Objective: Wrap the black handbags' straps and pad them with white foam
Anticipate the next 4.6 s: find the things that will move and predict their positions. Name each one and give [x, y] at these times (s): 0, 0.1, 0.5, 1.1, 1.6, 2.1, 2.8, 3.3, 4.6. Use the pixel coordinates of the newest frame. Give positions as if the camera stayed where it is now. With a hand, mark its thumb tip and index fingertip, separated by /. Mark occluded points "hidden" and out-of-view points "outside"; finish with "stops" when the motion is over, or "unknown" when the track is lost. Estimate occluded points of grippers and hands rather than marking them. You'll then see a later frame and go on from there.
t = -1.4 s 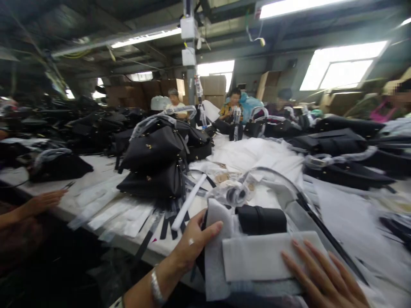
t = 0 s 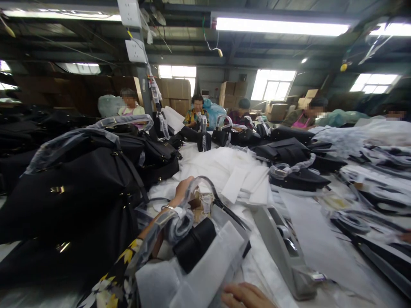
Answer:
black handbag with taped foam padding: [205, 270] [201, 265] [219, 283] [225, 297] [227, 305] [223, 293] outside outside outside
hang tag with white string: hidden hidden [215, 214] [217, 224] [212, 217] [214, 211] [217, 219] hidden outside
left hand: [201, 183]/[199, 182] [206, 180]/[205, 181] [244, 182]/[238, 178] [241, 180]/[238, 171] [218, 167]/[220, 160] [211, 173]/[209, 162] [228, 177]/[227, 172] outside outside/[207, 301]

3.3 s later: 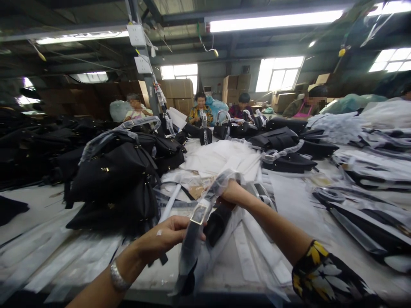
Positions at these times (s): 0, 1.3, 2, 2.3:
black handbag with taped foam padding: [209, 231] [207, 250] [202, 258] [203, 257]
hang tag with white string: hidden [229, 255] [206, 233] [201, 228]
left hand: [200, 235]/[203, 241] [195, 232]/[198, 217] [178, 236]/[178, 209] [190, 234]/[186, 206]
right hand: [206, 188]/[210, 195] [198, 237]/[194, 240] [215, 243]/[202, 227] [204, 227]/[197, 222]

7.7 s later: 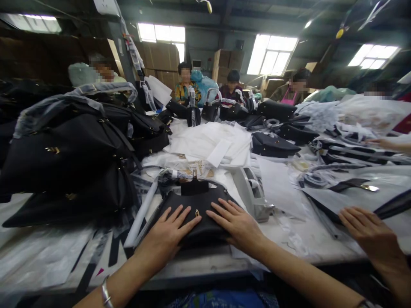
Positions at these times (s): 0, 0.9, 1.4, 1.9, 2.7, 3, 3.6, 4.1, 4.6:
large thin white foam sheet: hidden hidden hidden [258, 141] [192, 222] [195, 222] stops
right hand: [220, 235]/[207, 214] [219, 154]/[224, 151] [244, 159]/[248, 153] [272, 166]/[265, 159] [214, 257]/[190, 244] [215, 255]/[192, 241] [213, 230]/[199, 224] [213, 234]/[197, 229] [213, 236]/[197, 225]

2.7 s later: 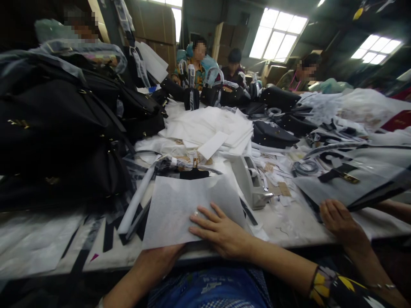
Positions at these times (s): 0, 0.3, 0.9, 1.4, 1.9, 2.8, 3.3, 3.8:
black handbag with gold clasp: [194, 205] [194, 205] [194, 205] [194, 205] [194, 205] [195, 192] [193, 198] [193, 202]
left hand: [182, 245]/[193, 230] [190, 270]/[195, 252] [192, 224]/[195, 209] [191, 224]/[195, 210] [191, 227]/[196, 212] [187, 190]/[188, 187] [184, 192]/[187, 191] unknown
right hand: [213, 243]/[190, 231] [214, 241]/[192, 228] [212, 218]/[199, 211] [212, 221]/[196, 216] [212, 223]/[196, 213] [208, 190]/[203, 186] [208, 190]/[198, 183] [204, 194]/[200, 193]

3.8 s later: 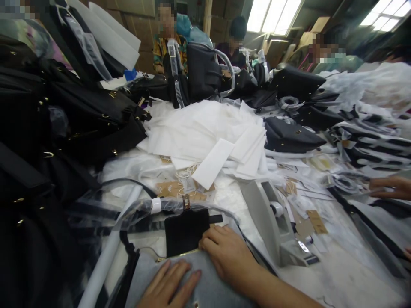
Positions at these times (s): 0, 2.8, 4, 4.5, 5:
large thin white foam sheet: [189, 278] outside stops
rectangular white foam pad: [213, 163] hidden hidden hidden [188, 278]
right hand: [206, 251]/[200, 250] [283, 175]/[281, 159] [274, 146]/[265, 154] unknown

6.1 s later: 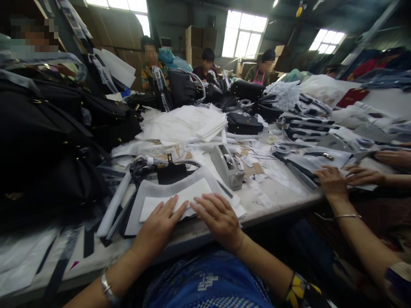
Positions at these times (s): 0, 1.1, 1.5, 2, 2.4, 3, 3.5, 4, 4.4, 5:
large thin white foam sheet: [177, 198] [177, 198] [177, 198] [177, 198] [175, 198] [175, 194] [174, 191] [176, 192] [175, 196] [168, 176]
rectangular white foam pad: [177, 201] [173, 207] [181, 209] [180, 215] [200, 155] [207, 145] stops
left hand: [169, 217]/[187, 203] [180, 216]/[195, 200] [180, 216]/[195, 199] [186, 216]/[192, 198] [185, 221]/[194, 206] [164, 222]/[176, 209] [155, 225]/[170, 217] [158, 224]/[173, 210] [160, 228]/[176, 214] [149, 206]/[161, 190]
right hand: [202, 216]/[191, 209] [188, 182]/[183, 178] [185, 185]/[186, 181] [189, 208]/[180, 191] [200, 147]/[192, 141] [191, 220]/[180, 198] [196, 204]/[183, 204] [198, 211]/[180, 207] [197, 227]/[180, 210] [190, 177]/[177, 173]

